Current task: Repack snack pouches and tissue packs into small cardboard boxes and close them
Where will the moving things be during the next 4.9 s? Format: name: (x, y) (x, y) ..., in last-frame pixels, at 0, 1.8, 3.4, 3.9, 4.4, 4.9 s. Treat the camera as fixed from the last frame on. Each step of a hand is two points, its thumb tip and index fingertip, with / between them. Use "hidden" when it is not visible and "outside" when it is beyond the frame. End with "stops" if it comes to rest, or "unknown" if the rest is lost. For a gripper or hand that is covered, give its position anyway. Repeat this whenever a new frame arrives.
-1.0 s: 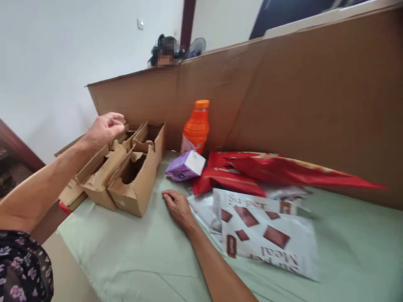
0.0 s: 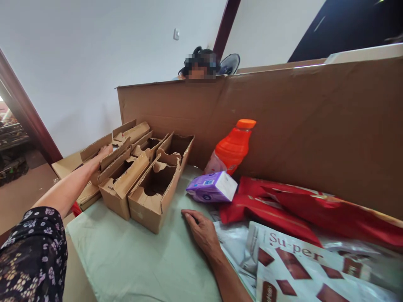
left hand: (117, 153)/(113, 149) (143, 119)/(139, 116) (132, 134)/(129, 130) (130, 130)/(127, 127) (129, 133)/(126, 130) (127, 122)/(124, 119)

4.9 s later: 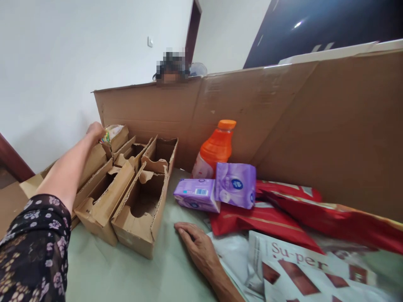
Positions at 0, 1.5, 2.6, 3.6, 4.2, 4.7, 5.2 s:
small cardboard box: (142, 208) (142, 208) (165, 236) hidden hidden hidden hidden
right hand: (179, 228)/(173, 227) outside outside unknown

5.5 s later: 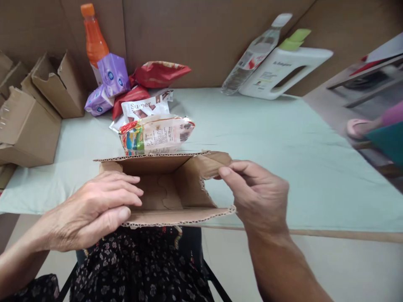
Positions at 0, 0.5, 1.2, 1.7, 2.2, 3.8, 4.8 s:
multicolored snack bag: (156, 134) (156, 134) (156, 134) (156, 134) (156, 134) hidden (139, 202)
small cardboard box: (167, 190) (157, 203) (144, 196) (146, 209) (144, 213) (140, 230) (143, 205)
left hand: (126, 211)/(147, 215) (111, 225)/(115, 199) (110, 231)/(105, 206) (103, 236)/(100, 220) (111, 223)/(116, 193) (120, 225)/(108, 166) (69, 211)/(64, 189)
right hand: (218, 167)/(219, 175) (210, 172)/(210, 182) (164, 174)/(149, 160) (172, 171)/(162, 161) (179, 182)/(163, 166) unknown

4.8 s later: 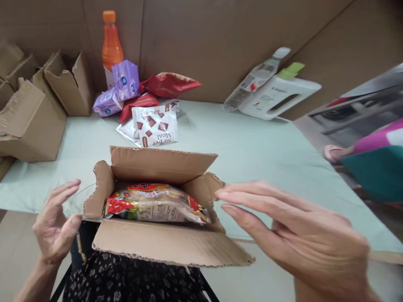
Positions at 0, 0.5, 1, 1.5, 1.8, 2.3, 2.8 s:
multicolored snack bag: (156, 206) (137, 202) (162, 202) (162, 202) (162, 202) hidden hidden
small cardboard box: (161, 210) (161, 210) (164, 209) (170, 208) (169, 204) (166, 197) (165, 197)
left hand: (80, 211)/(77, 187) (102, 208)/(101, 192) (108, 211)/(120, 200) (93, 246)/(115, 208) (125, 227)/(134, 203) (123, 204)/(121, 171) (118, 200)/(138, 181)
right hand: (223, 202)/(212, 206) (155, 206)/(147, 213) (196, 203)/(170, 199) (256, 251)/(200, 195) (262, 256)/(241, 200) (197, 213)/(191, 174) (188, 229)/(177, 193)

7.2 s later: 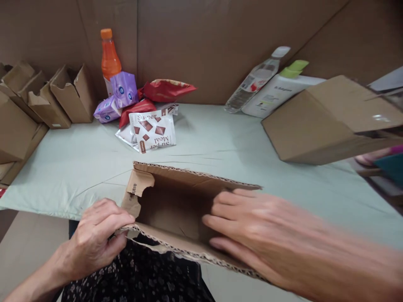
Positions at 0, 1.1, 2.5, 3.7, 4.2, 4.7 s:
small cardboard box: (189, 218) (202, 222) (157, 182) (157, 178) (155, 178) (151, 188)
red snack pouch: (166, 90) (166, 90) (166, 90) (166, 90) (167, 77) (196, 152)
left hand: (121, 220)/(138, 223) (152, 214)/(141, 217) (112, 168)/(112, 167) (112, 221)/(127, 173) (115, 218)/(126, 176) (118, 218)/(110, 150)

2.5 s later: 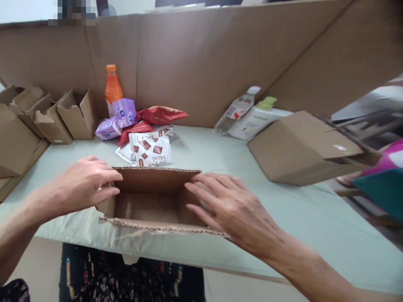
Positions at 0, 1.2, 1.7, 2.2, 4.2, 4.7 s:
small cardboard box: (159, 203) (158, 199) (157, 199) (154, 210) (161, 211) (159, 209)
red snack pouch: (161, 115) (161, 115) (165, 106) (194, 176) (152, 212) (152, 212)
white Super Meal pouch: (152, 150) (152, 150) (152, 150) (152, 150) (205, 173) (149, 197)
left hand: (116, 188)/(116, 187) (114, 244)/(130, 193) (117, 241)/(128, 195) (121, 241)/(115, 170) (124, 241)/(130, 195) (123, 244)/(130, 203)
right hand: (192, 198)/(187, 186) (179, 121)/(174, 112) (175, 101)/(174, 104) (200, 171)/(196, 179) (228, 179)/(212, 176) (189, 171)/(173, 171)

